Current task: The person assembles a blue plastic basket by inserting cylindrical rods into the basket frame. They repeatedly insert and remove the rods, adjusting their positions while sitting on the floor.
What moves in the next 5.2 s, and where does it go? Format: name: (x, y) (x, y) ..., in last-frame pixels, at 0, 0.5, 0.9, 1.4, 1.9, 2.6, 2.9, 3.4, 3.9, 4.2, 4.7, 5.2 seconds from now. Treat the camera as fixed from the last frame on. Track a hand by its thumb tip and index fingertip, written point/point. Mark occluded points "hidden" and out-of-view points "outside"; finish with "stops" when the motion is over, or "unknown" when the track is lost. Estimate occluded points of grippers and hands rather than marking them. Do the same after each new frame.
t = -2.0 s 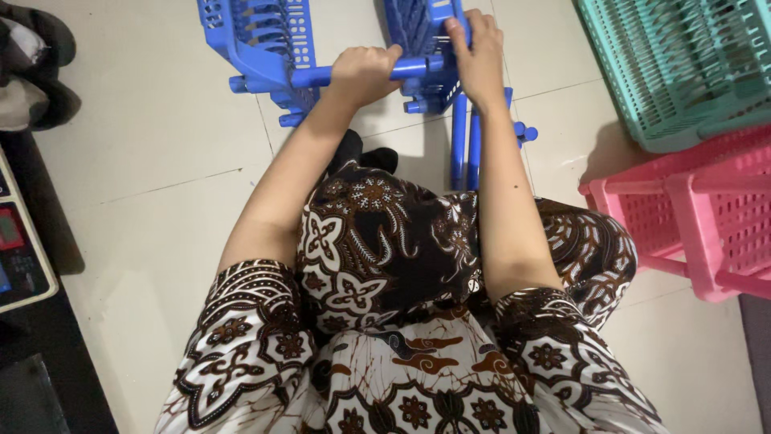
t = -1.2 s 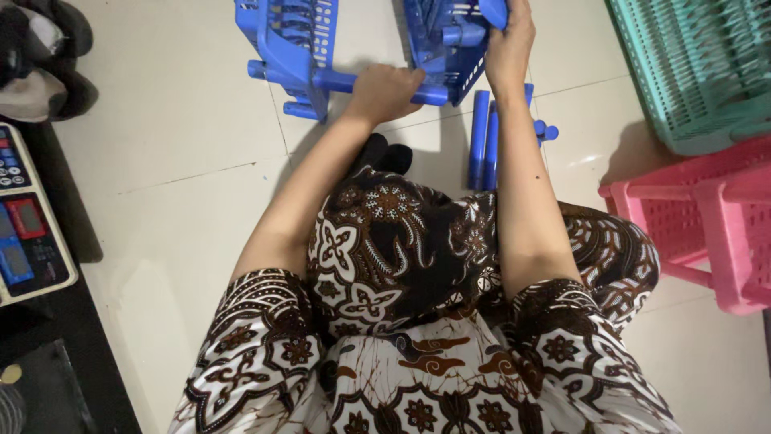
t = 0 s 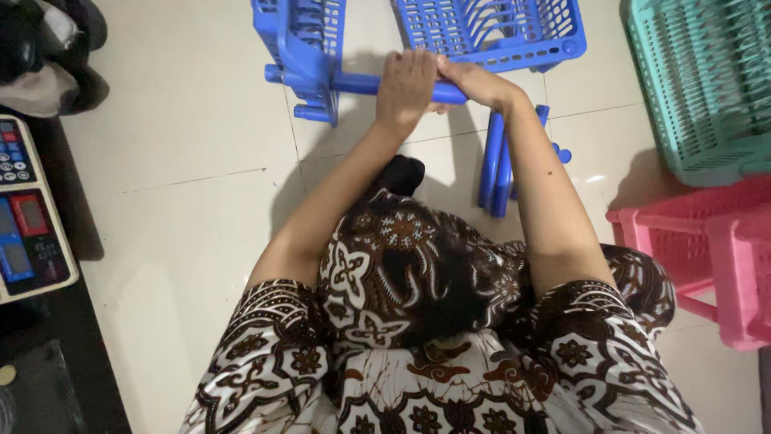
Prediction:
blue plastic basket with open corner sockets: (301, 39) (339, 61) (364, 76) (373, 71) (366, 58) (380, 54) (378, 59) (377, 70) (376, 81) (382, 72) (377, 68) (345, 70)
long blue plastic rod: (404, 88) (455, 97) (456, 105) (459, 101) (450, 92) (463, 100) (455, 104) (490, 125) (506, 149) (517, 153) (510, 154) (518, 144)
right hand: (439, 62)/(432, 79) (489, 95)/(487, 98) (415, 131)/(417, 112) (409, 102)/(404, 88) (410, 88)/(405, 78) (429, 98)/(423, 82) (427, 126)/(433, 113) (482, 139)/(494, 121) (499, 156)/(509, 135) (511, 167)/(517, 146) (495, 160)/(506, 147) (479, 164)/(489, 148)

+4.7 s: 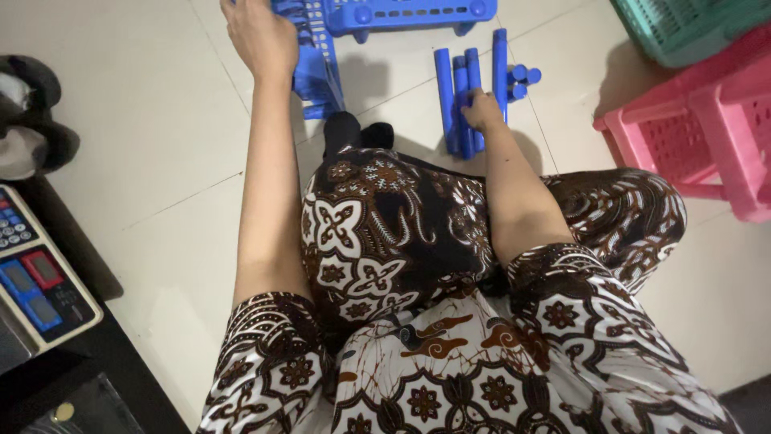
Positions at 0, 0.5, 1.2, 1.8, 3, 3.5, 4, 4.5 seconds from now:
blue plastic basket with open corner sockets: (307, 39) (273, 50) (258, 67) (259, 75) (273, 42) (261, 5) outside outside
blue plastic basket with capped corners: (410, 12) (410, 12) (410, 12) (410, 12) (410, 12) (410, 12) outside outside
long blue plastic rod: (477, 99) (481, 80) stops
left hand: (265, 18)/outside (213, 72)/(179, 19) (253, 144)/(226, 121) (340, 132)/(340, 99) (312, 109)/(323, 79) (300, 89)/(305, 49) (310, 62)/(319, 24) (341, 42)/(350, 3)
right hand: (461, 109)/(469, 92) (445, 116)/(451, 98) (445, 122)/(447, 106) (441, 120)/(444, 105) (441, 115)/(436, 106) (420, 30)/(420, 26) outside outside

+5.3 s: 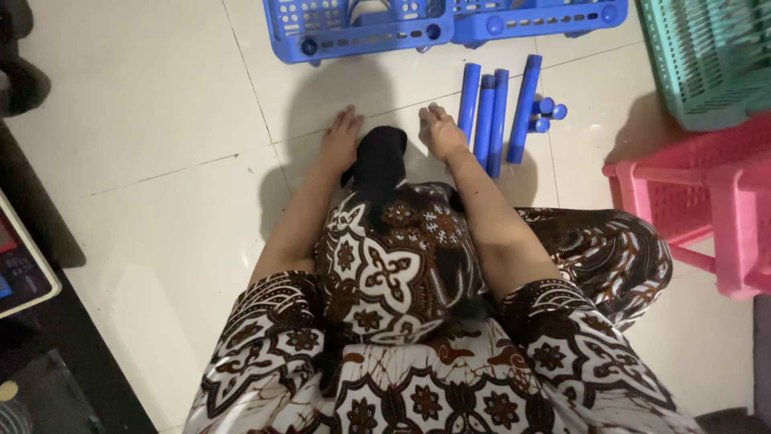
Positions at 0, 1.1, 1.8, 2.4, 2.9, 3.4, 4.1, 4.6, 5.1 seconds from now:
blue plastic basket with open corner sockets: (359, 18) (359, 18) (359, 18) (359, 18) (359, 18) (359, 18) outside outside outside
left hand: (354, 142)/(361, 118) (455, 24)/outside (393, 81)/(387, 60) (397, 76)/(393, 58) (369, 88)/(369, 74) (361, 101)/(366, 79) (390, 87)/(388, 63) (361, 84)/(357, 60) (344, 78)/(335, 33)
right hand: (424, 128)/(421, 112) (448, 58)/(450, 50) (408, 78)/(407, 72) (404, 77)/(407, 68) (403, 43)/(402, 31) (378, 68)/(378, 44) (405, 73)/(402, 18) (417, 42)/(410, 5) (363, 74)/(356, 35)

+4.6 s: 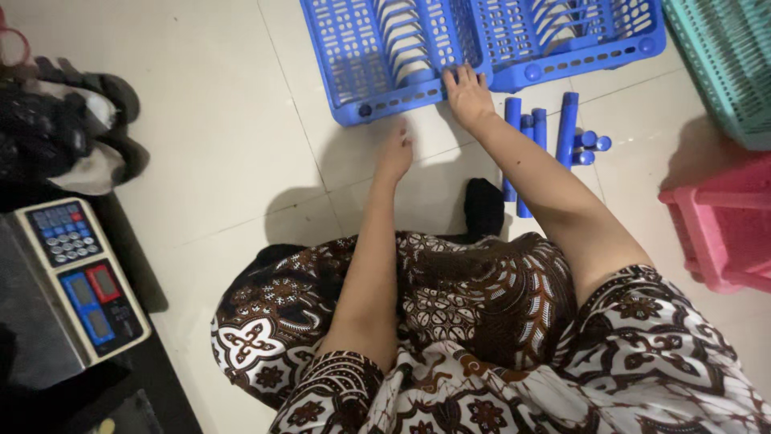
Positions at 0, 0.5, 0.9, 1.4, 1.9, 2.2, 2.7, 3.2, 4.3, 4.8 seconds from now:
blue plastic basket with open corner sockets: (395, 48) (364, 61) (364, 61) (375, 59) (409, 67) (404, 74) (408, 72) (403, 65) (410, 52) (403, 52)
left hand: (408, 141)/(402, 120) (396, 140)/(386, 105) (388, 115)/(376, 83) (382, 119)/(368, 87) (404, 121)/(385, 89) (391, 124)/(376, 90) (390, 125)/(374, 92) (386, 122)/(374, 89) (390, 120)/(381, 89) (386, 115)/(378, 88)
right hand: (455, 97)/(446, 67) (414, 135)/(405, 104) (397, 117)/(393, 82) (401, 139)/(379, 128) (413, 162)/(397, 149) (452, 141)/(468, 113) (506, 101)/(519, 94) (483, 102)/(485, 90) unknown

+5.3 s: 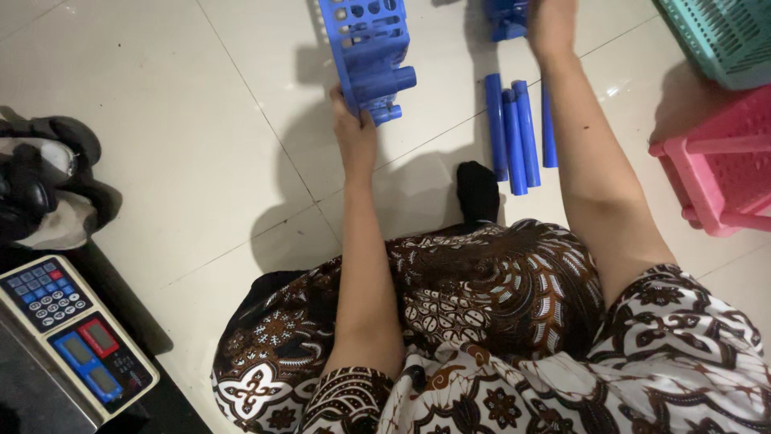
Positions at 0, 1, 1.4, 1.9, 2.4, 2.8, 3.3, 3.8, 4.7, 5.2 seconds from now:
blue plastic basket with open corner sockets: (366, 42) (364, 54) (379, 67) (434, 61) (435, 40) (425, 48) (416, 49) (421, 48) (436, 54) (451, 55)
blue plastic basket with capped corners: (508, 17) (552, 15) stops
short blue plastic foot cap: (574, 121) (574, 121) (574, 121) (574, 121) (575, 108) (530, 64) (473, 80) (470, 79) (478, 89) (485, 89)
left hand: (361, 112)/(344, 81) (367, 116)/(363, 104) (365, 114)/(339, 80) (421, 107)/(404, 58) (436, 69)/(421, 48) (412, 60)/(395, 44) (398, 52)/(386, 44) (399, 50)/(386, 43) (417, 58)/(408, 57) (433, 58)/(420, 57)
right hand: (540, 3)/(537, 1) (494, 95)/(487, 59) (472, 162)/(466, 144) (534, 137)/(541, 114) (571, 117)/(590, 95) (538, 71)/(545, 54) (485, 89)/(484, 58) (477, 79)/(477, 61) (478, 75)/(482, 72) (496, 61)/(490, 78)

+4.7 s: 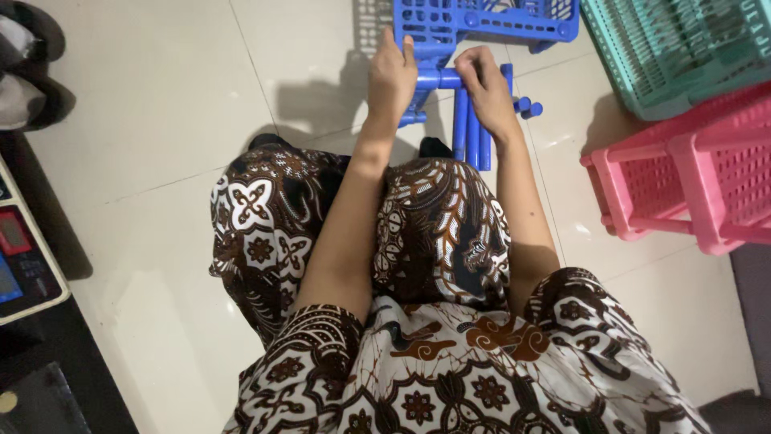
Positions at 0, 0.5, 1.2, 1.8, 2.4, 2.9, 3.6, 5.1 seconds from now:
blue plastic basket with open corner sockets: (425, 39) (438, 41) (437, 35) (439, 39) (440, 38) (440, 44) (437, 47) (441, 41)
left hand: (408, 36)/(400, 35) (422, 39)/(411, 37) (422, 35)/(415, 35) (428, 40)/(422, 40) (431, 41)/(424, 36) (428, 45)/(423, 44) (424, 48)/(415, 43) (428, 48)/(422, 43)
right hand: (458, 64)/(461, 64) (475, 53)/(467, 71) (482, 49)/(471, 61) (486, 58)/(472, 70) (482, 51)/(471, 68) (473, 62)/(464, 87) (473, 57)/(465, 79) (478, 68)/(466, 79)

